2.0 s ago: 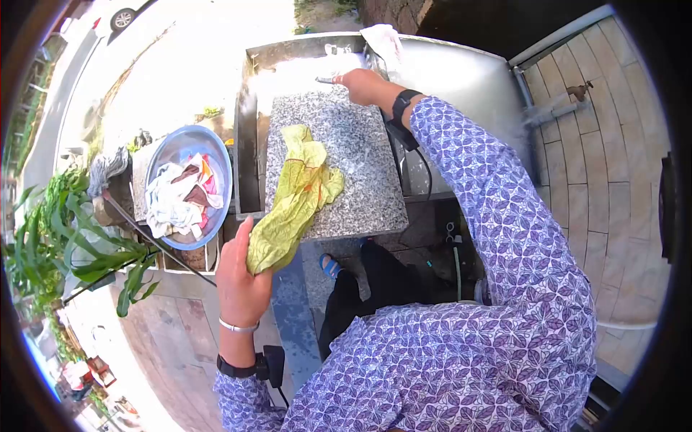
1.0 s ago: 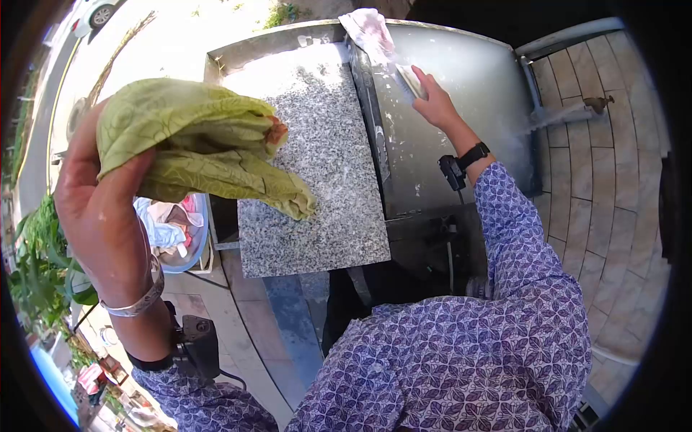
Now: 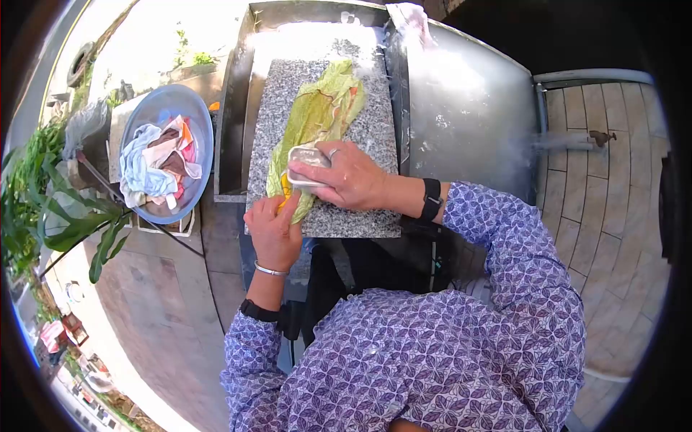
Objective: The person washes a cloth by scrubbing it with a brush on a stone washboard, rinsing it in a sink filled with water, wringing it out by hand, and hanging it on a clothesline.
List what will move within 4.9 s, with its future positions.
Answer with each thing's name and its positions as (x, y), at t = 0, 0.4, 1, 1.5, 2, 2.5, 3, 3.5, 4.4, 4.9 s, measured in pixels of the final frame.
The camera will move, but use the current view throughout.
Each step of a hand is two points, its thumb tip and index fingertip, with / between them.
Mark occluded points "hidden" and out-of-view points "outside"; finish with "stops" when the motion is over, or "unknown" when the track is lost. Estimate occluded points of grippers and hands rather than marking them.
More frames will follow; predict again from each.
green floral cloth: (316, 127) (308, 127) (304, 141) (309, 131) (308, 137) (317, 125) (327, 107) (313, 136) (309, 128) (308, 128)
white scrub brush: (308, 166) (290, 168) (319, 61) (327, 60) (310, 80) (340, 50) (487, 124) (318, 107) (322, 65) (324, 63)
left hand: (293, 220)/(297, 194) (290, 224)/(297, 200) (291, 217)/(297, 194) (292, 216)/(297, 192) (293, 218)/(298, 191) (291, 208)/(294, 180) (275, 159)/(295, 157) (309, 207)/(307, 189) (310, 203)/(297, 182) (306, 204)/(293, 181)
right hand: (323, 169)/(301, 144) (297, 160)/(278, 139) (320, 73)/(318, 57) (323, 73)/(322, 57) (310, 102)/(302, 82) (343, 62)/(344, 41) (470, 120)/(479, 108) (329, 120)/(315, 97) (321, 80)/(319, 61) (320, 79)/(319, 63)

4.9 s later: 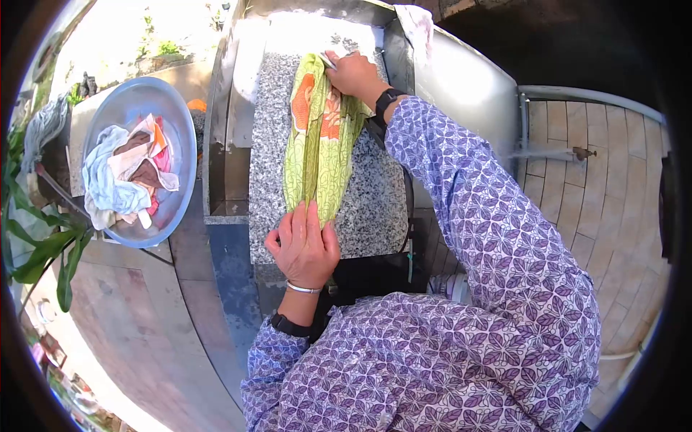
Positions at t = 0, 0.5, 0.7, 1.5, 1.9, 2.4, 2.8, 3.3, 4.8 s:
green floral cloth: (321, 140) (320, 145) (320, 140) (322, 129) (323, 128) (320, 137) (337, 137) (331, 127) (299, 204)
white scrub brush: (329, 63) (321, 97) (325, 83) (314, 133) (316, 181) (318, 101) (411, 62) hidden (274, 248)
left hand: (323, 228)/(310, 204) (324, 228)/(314, 208) (321, 227)/(314, 212) (320, 227)/(315, 215) (321, 225)/(315, 215) (321, 227)/(317, 216) (309, 129)/(300, 115) (335, 86)/(328, 65) (277, 340)/(276, 325)
right hand: (324, 80)/(322, 61) (326, 117)/(317, 90) (322, 99)/(317, 73) (313, 131)/(300, 107) (320, 131)/(306, 106) (320, 113)/(312, 88) (403, 70)/(412, 48) (452, 150)/(456, 134) (290, 202)/(262, 177)

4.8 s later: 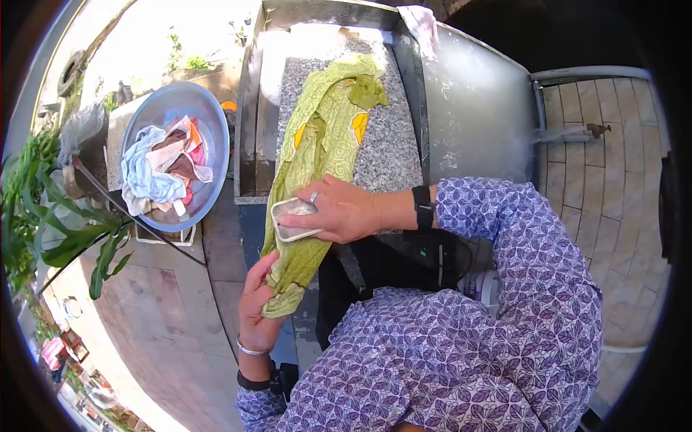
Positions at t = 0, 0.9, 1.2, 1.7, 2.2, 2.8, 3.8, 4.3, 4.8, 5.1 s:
green floral cloth: (316, 173) (311, 179) (311, 190) (327, 170) (445, 11) (339, 155) (309, 182) (254, 223) (527, 88) (486, 120)
white scrub brush: (295, 219) (299, 209) (334, 78) (364, 71) (498, 142) (327, 182) (344, 76) (388, 43) stops
left hand: (289, 300)/(291, 285) (257, 346)/(239, 312) (272, 332)/(257, 305) (272, 325)/(270, 313) (282, 93)/(363, 10) (298, 257)/(306, 233) (237, 335)/(240, 328) (114, 352)/(105, 295) unknown
right hand: (310, 178)/(284, 155) (313, 167)/(290, 146) (336, 97)/(329, 77) (374, 80)/(372, 58) (494, 145)/(505, 135) (349, 174)/(325, 152) (353, 95)/(343, 75) (338, 185)/(330, 170) (533, 154)/(528, 147) (503, 180)/(506, 165)

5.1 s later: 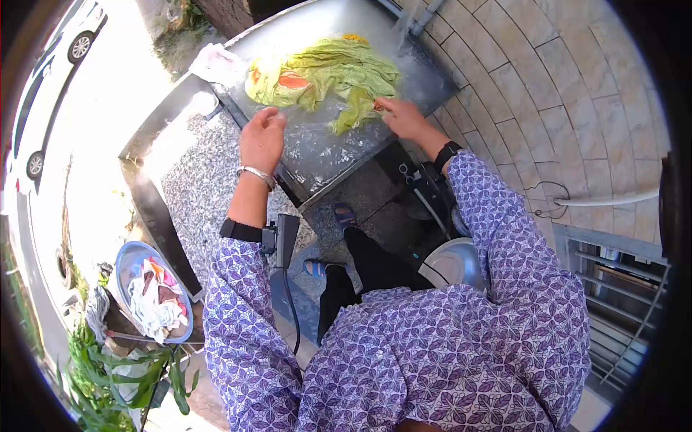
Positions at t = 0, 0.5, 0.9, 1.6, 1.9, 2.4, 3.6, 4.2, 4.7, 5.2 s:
green floral cloth: (324, 78) (337, 72) (349, 74) (328, 77) (345, 73) (375, 61) (354, 90) (332, 104) (341, 36) hidden
left hand: (282, 116)/(271, 109) (345, 134)/(339, 128) (313, 134)/(307, 135) (357, 120)/(347, 117) (330, 129)/(327, 126) (350, 92)/(342, 81) (302, 111)/(297, 105) (301, 174)/(298, 158) outside unknown
right hand: (386, 114)/(381, 96) (383, 124)/(376, 121) (421, 66)/(411, 67) (399, 107)/(397, 106) (421, 66)/(414, 65) (454, 12)/(437, 5) (427, 87)/(424, 86) (401, 95)/(398, 92) (450, 27)/(457, 20) unknown

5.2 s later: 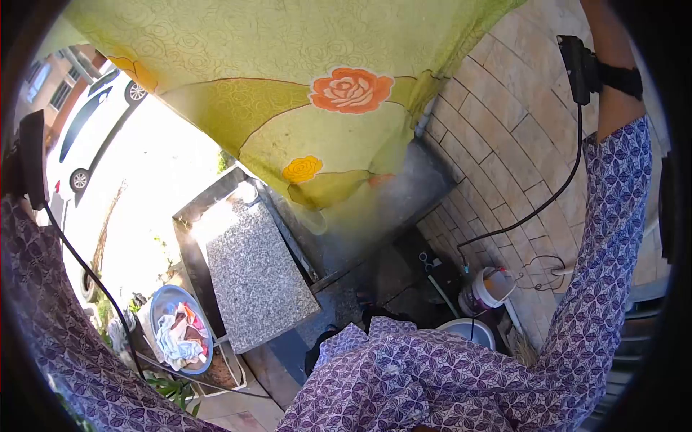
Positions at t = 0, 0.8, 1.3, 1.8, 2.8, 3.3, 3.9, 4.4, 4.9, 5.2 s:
green floral cloth: (308, 92) (324, 156) (326, 162) (328, 169) (286, 149) (286, 194) (308, 182) (289, 171) (313, 173) (256, 169)

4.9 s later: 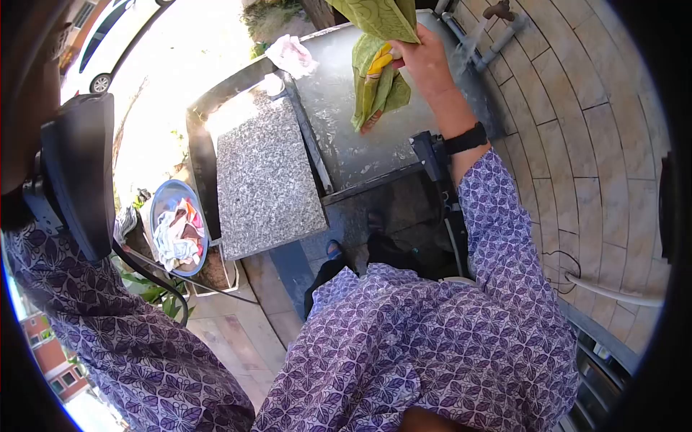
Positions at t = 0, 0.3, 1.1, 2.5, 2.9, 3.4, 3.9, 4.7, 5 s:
green floral cloth: (378, 49) (296, 42) (274, 186) (286, 183) (276, 180) (276, 170) (257, 171) (266, 180) (262, 156)
right hand: (385, 40)/(383, 32) (372, 32)/(370, 26) (286, 253)/(276, 247) (281, 139)/(276, 125) (279, 138)/(285, 128) (275, 135)/(273, 124) (275, 174)/(264, 172) (298, 191)/(267, 143) (300, 184)/(293, 165)

